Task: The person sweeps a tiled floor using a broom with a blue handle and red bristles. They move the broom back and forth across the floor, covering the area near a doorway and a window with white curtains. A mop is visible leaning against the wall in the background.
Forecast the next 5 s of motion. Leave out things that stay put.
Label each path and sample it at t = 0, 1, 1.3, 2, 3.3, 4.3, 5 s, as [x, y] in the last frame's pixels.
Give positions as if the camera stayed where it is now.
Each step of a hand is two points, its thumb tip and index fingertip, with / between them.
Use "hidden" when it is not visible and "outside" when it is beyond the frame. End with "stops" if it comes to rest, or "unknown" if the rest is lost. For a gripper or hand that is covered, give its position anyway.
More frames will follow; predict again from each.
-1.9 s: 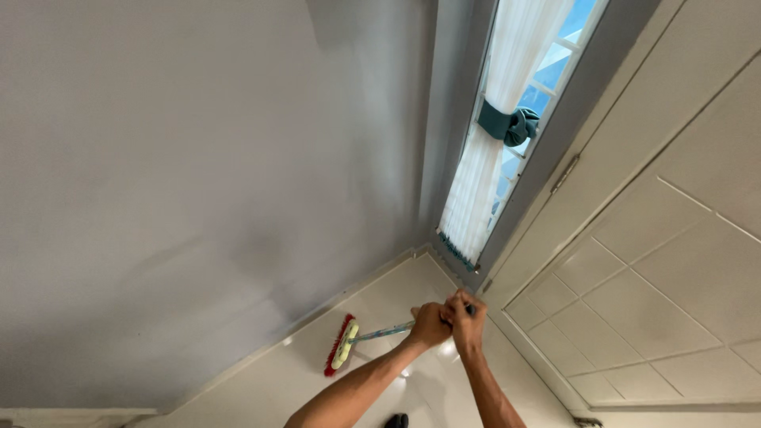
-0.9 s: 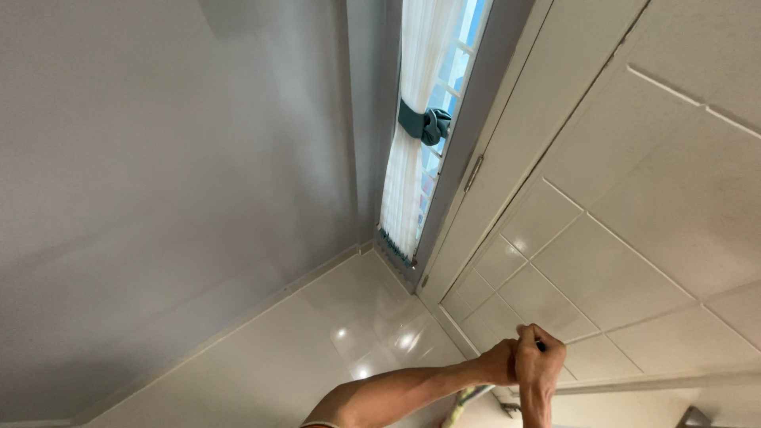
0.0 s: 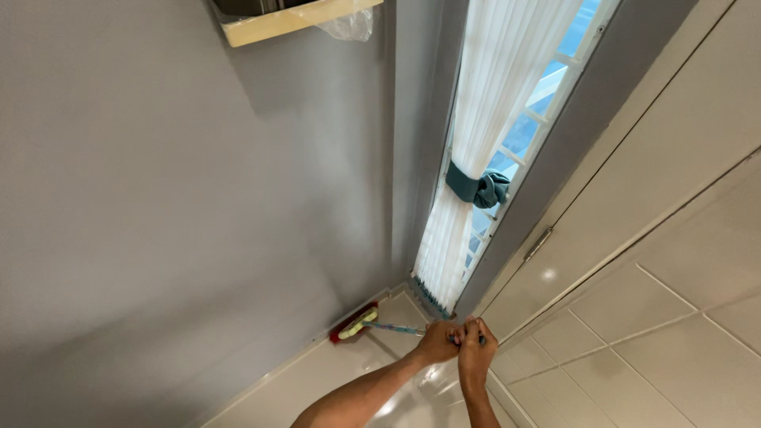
broom with blue handle and red bristles: [372, 325] outside [447, 372] [415, 305] outside outside outside
left hand: [464, 344]/[459, 345] outside [542, 374]/[531, 376] [493, 322]/[490, 322] outside outside outside
right hand: [471, 315]/[463, 333] [636, 416]/outside [558, 333]/[554, 357] [502, 294]/[496, 315] outside outside outside

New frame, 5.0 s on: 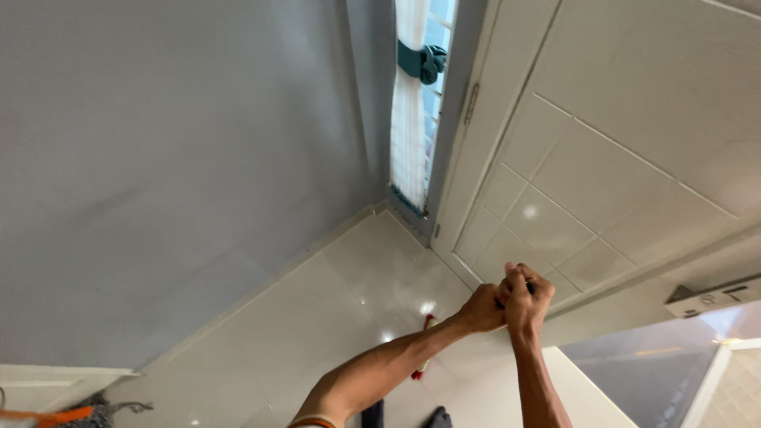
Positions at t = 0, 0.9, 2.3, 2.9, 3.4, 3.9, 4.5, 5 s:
broom with blue handle and red bristles: [429, 325] [419, 352] [341, 409] outside outside outside outside outside
left hand: [517, 312]/[508, 314] [522, 349]/[518, 356] [445, 374]/[438, 379] outside outside outside outside outside
right hand: [512, 266]/[511, 290] [529, 320]/[522, 333] [436, 350]/[435, 372] outside outside outside outside outside

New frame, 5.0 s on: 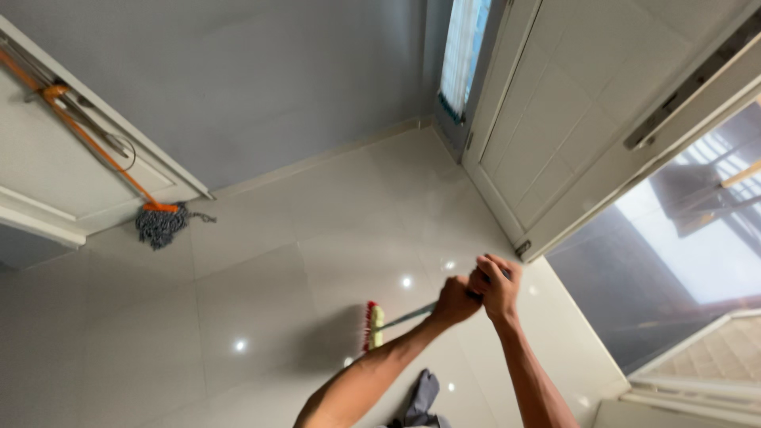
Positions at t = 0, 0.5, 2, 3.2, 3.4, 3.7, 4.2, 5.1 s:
broom with blue handle and red bristles: [386, 326] [334, 387] [483, 379] [629, 354] [652, 392] [635, 425] outside [758, 395]
left hand: [480, 291]/[476, 296] [414, 333]/[410, 342] [563, 329]/[557, 339] [679, 325]/[657, 331] [692, 344]/[660, 353] [754, 404]/[703, 399] [741, 371]/[714, 391] outside/[753, 331]
right hand: [482, 259]/[491, 280] [407, 316]/[417, 334] [583, 311]/[601, 334] [743, 359]/[740, 320] [625, 365]/[653, 322] [604, 365]/[605, 363] [643, 397]/[644, 412] [674, 338]/[669, 331]

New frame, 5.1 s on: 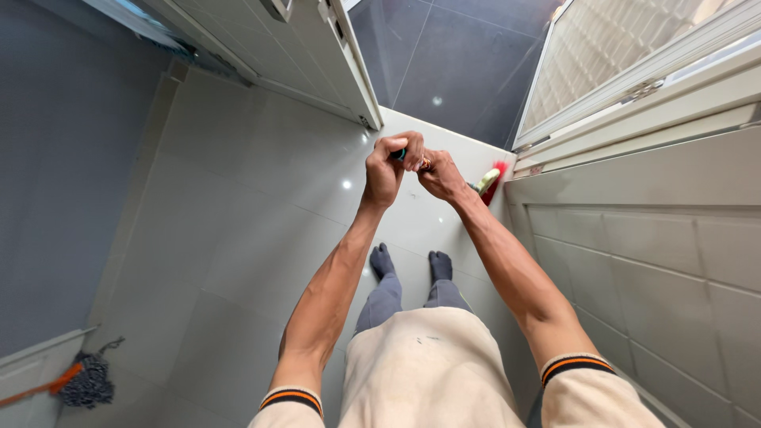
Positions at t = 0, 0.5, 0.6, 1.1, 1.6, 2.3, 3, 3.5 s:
broom with blue handle and red bristles: [476, 187] [432, 166] [426, 166] [384, 175] [298, 270] [318, 279] [374, 207] [300, 273]
left hand: [402, 137]/[401, 164] [351, 150]/[354, 170] [350, 155]/[351, 174] [300, 179]/[303, 145] [333, 223]/[333, 209] [365, 229]/[359, 225] [424, 146]/[420, 154] [340, 213]/[335, 210]
right hand: [425, 168]/[416, 167] [386, 165]/[379, 168] [377, 169]/[372, 173] [363, 137]/[388, 150] [289, 183]/[308, 208] [319, 216]/[345, 233] [388, 134]/[408, 152] [315, 169]/[321, 199]

